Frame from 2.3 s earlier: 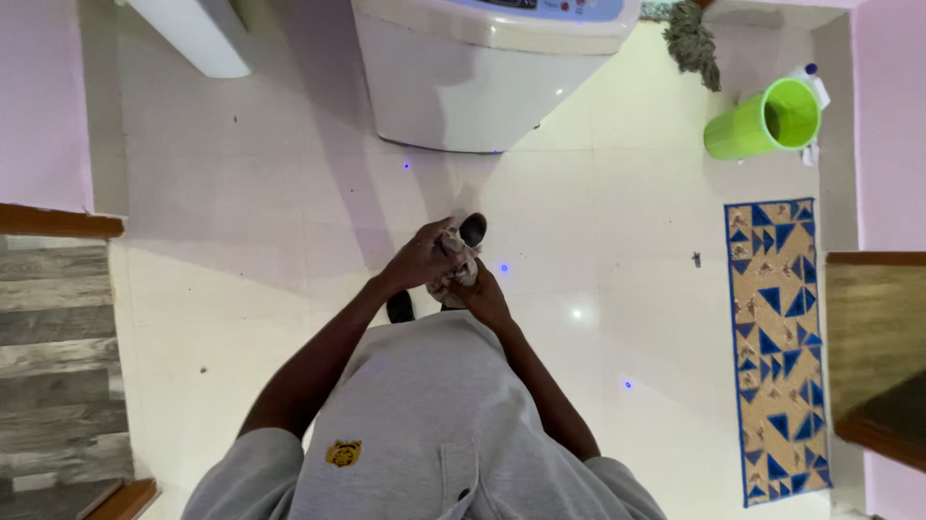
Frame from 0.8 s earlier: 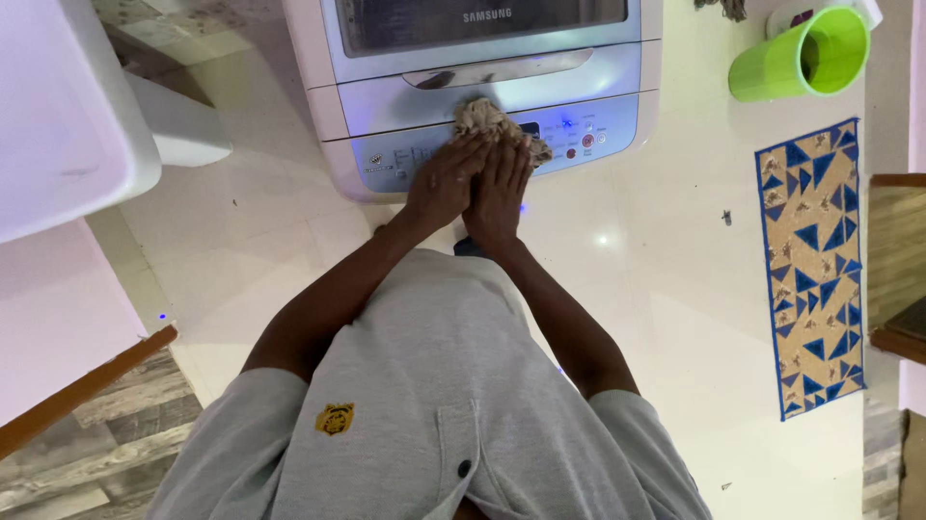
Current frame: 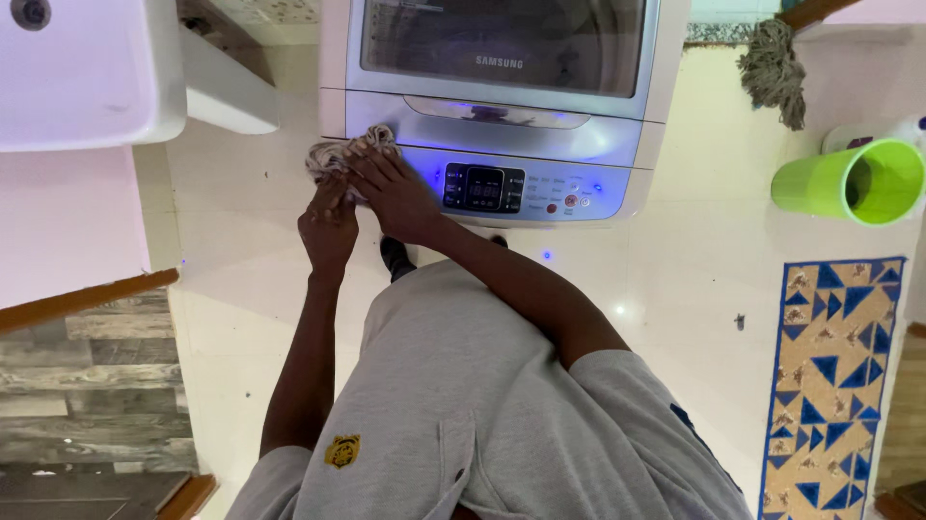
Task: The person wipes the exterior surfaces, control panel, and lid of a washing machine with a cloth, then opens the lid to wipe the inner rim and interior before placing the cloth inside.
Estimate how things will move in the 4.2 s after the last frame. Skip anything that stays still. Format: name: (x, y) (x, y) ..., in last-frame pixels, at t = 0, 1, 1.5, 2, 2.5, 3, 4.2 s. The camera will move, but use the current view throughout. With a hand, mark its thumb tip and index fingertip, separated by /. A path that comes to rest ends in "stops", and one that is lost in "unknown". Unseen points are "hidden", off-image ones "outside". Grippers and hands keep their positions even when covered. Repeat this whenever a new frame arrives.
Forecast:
beige patterned cloth: (347, 156) (608, 181) (325, 141) (481, 184) (531, 115) (595, 48) (460, 62)
left hand: (347, 195)/(344, 181) (578, 214)/(594, 188) (313, 173)/(318, 161) (466, 224)/(474, 200) (506, 137)/(521, 123) (573, 46)/(585, 16) (425, 80)/(444, 53)
right hand: (366, 199)/(348, 169) (588, 214)/(601, 187) (330, 182)/(329, 156) (479, 230)/(486, 201) (530, 149)/(534, 121) (606, 51)/(605, 14) (480, 94)/(464, 49)

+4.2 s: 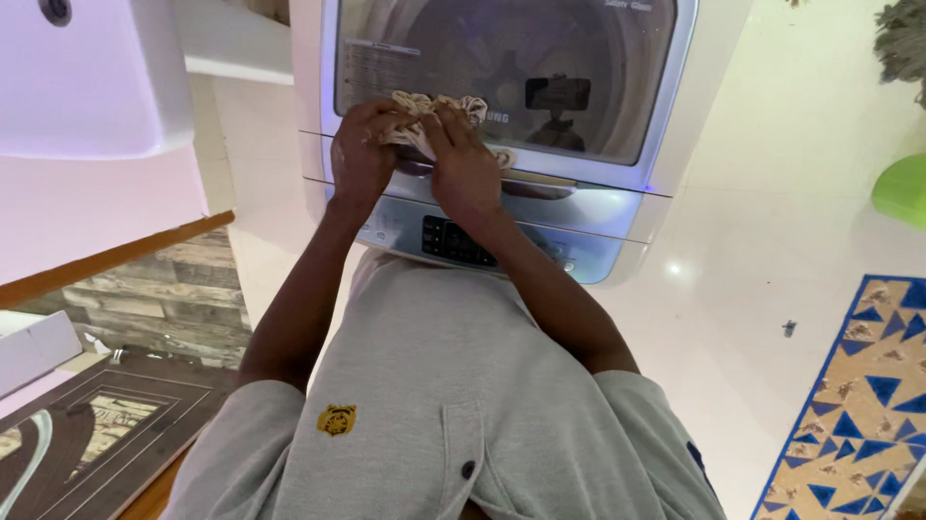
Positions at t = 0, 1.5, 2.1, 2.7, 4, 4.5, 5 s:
beige patterned cloth: (428, 123) outside (381, 27) (311, 46) outside outside outside
left hand: (390, 140)/(409, 115) outside outside/(389, 12) (309, 20)/(315, 46) outside outside outside
right hand: (451, 155)/(430, 112) (360, 37)/outside (365, 60)/(394, 20) (282, 77)/(308, 43) outside outside outside

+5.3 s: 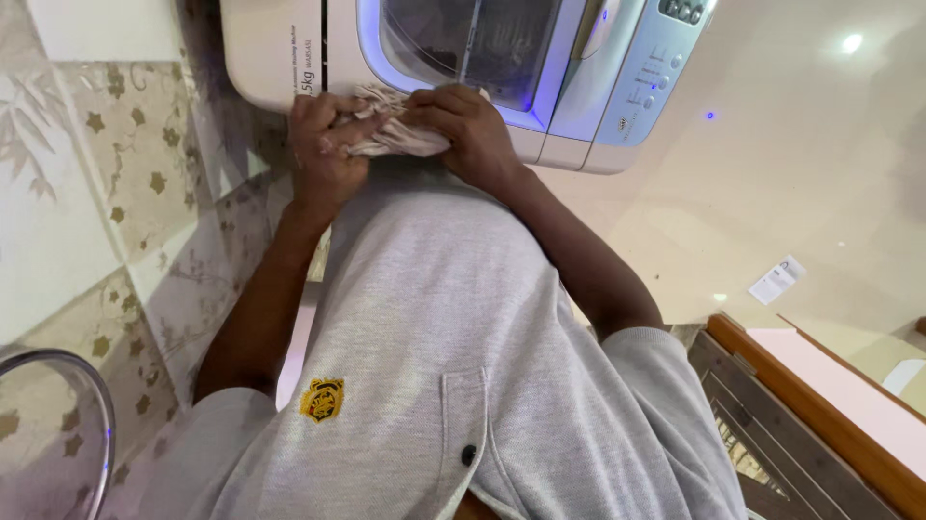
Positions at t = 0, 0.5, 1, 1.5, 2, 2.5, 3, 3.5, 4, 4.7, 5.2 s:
beige patterned cloth: (388, 127) (620, 141) (416, 62) (407, 86) (402, 65) (531, 0) (534, 15) (531, 15) (557, 36) (580, 44) outside
left hand: (353, 138)/(388, 110) (604, 131)/(618, 124) (380, 68)/(415, 42) (368, 98)/(395, 63) (377, 82)/(387, 47) (504, 17)/outside (515, 51)/(518, 12) (522, 39)/outside (557, 69)/(545, 48) (581, 72)/(562, 50) outside
right hand: (431, 137)/(412, 113) (624, 157)/(635, 128) (466, 83)/(447, 45) (440, 99)/(428, 65) (446, 80)/(420, 44) (564, 39)/outside (569, 21)/outside (568, 35)/outside (583, 49)/(569, 13) (609, 9)/(579, 15) outside

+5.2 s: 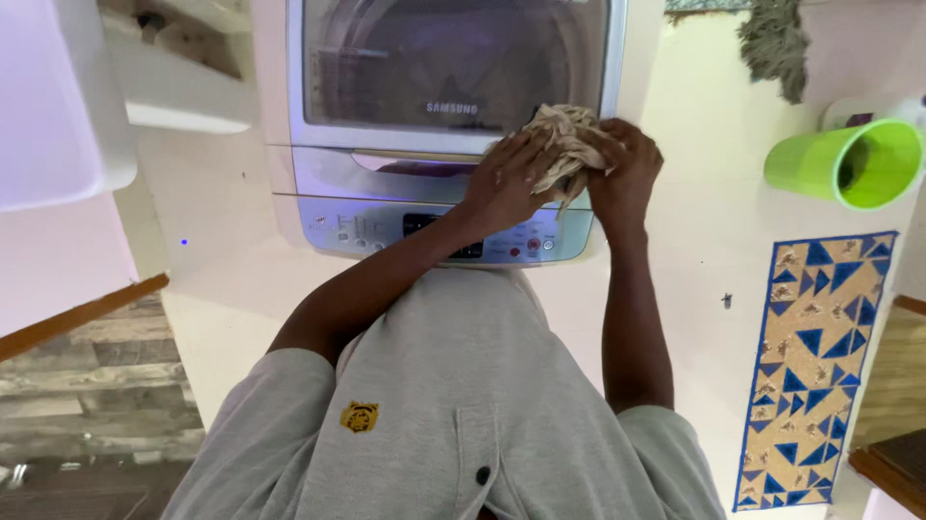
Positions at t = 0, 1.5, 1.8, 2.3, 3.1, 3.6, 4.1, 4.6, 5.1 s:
beige patterned cloth: (567, 147) (481, 102) (539, 53) outside (564, 85) (629, 145) (623, 154) outside (637, 114)
left hand: (553, 193)/(552, 143) (497, 146)/(468, 98) (527, 96)/(524, 54) (407, 24)/outside (557, 113)/(559, 75) (637, 163)/(614, 137) (629, 163)/(606, 147) outside (669, 105)/(637, 116)
right hand: (583, 161)/(581, 130) (506, 116)/(481, 92) (551, 96)/(530, 49) (428, 35)/outside (582, 102)/(570, 74) (641, 143)/(631, 130) (639, 165)/(615, 140) outside (669, 110)/(634, 114)

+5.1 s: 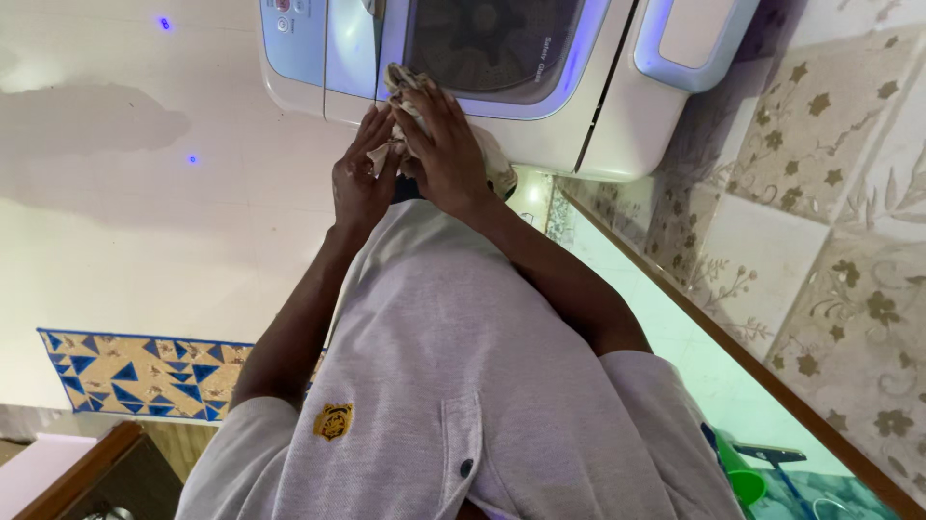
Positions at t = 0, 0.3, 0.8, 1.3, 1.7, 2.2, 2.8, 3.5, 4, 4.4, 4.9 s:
beige patterned cloth: (404, 116) (520, 139) (599, 152) (592, 137) (655, 126) (551, 154) (435, 116) (291, 92) outside outside outside
left hand: (408, 149)/(401, 113) (500, 172)/(513, 136) (574, 167)/(611, 139) (555, 159)/(587, 132) (619, 133)/(656, 111) (518, 175)/(545, 146) (417, 152)/(424, 108) (280, 116)/(279, 76) outside outside outside
right hand: (409, 159)/(402, 106) (524, 170)/(519, 134) (604, 177)/(616, 135) (588, 174)/(601, 127) (650, 150)/(668, 110) (552, 189)/(555, 140) (451, 151)/(428, 103) (300, 125)/(279, 73) (233, 7)/outside outside outside

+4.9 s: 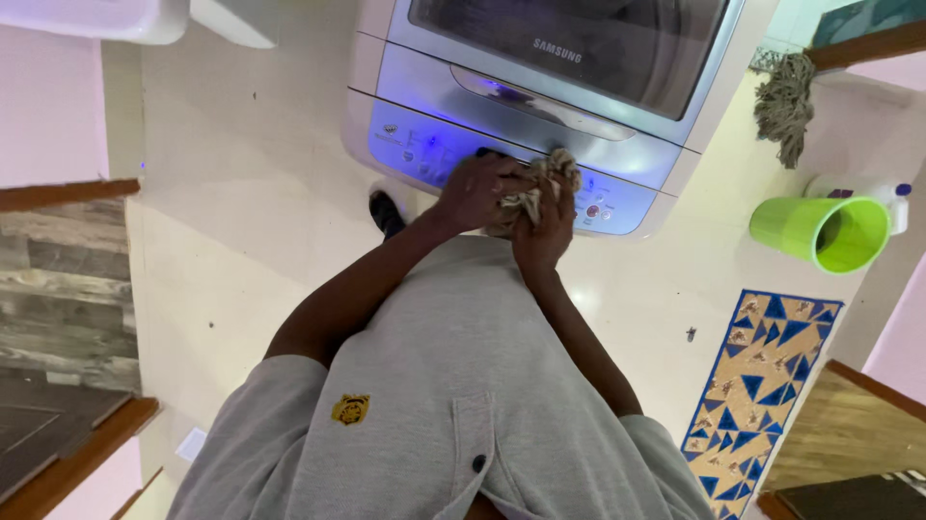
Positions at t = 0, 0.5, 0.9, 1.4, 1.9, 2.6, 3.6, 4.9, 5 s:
beige patterned cloth: (535, 188) (346, 121) (459, 187) (546, 169) (555, 143) (550, 138) hidden (584, 107) (582, 103)
washing machine lid with glass window: (572, 26) (572, 26) (572, 26) (572, 26) outside outside hidden hidden hidden
left hand: (516, 214)/(529, 183) (320, 148)/(326, 123) (420, 200)/(434, 167) (505, 145)/(520, 99) (508, 125)/(526, 88) (489, 146)/(508, 86) unknown
right hand: (531, 210)/(541, 176) (339, 161)/(335, 120) (455, 213)/(470, 178) (563, 166)/(601, 125) (567, 127)/(577, 108) (569, 109)/(575, 115) unknown

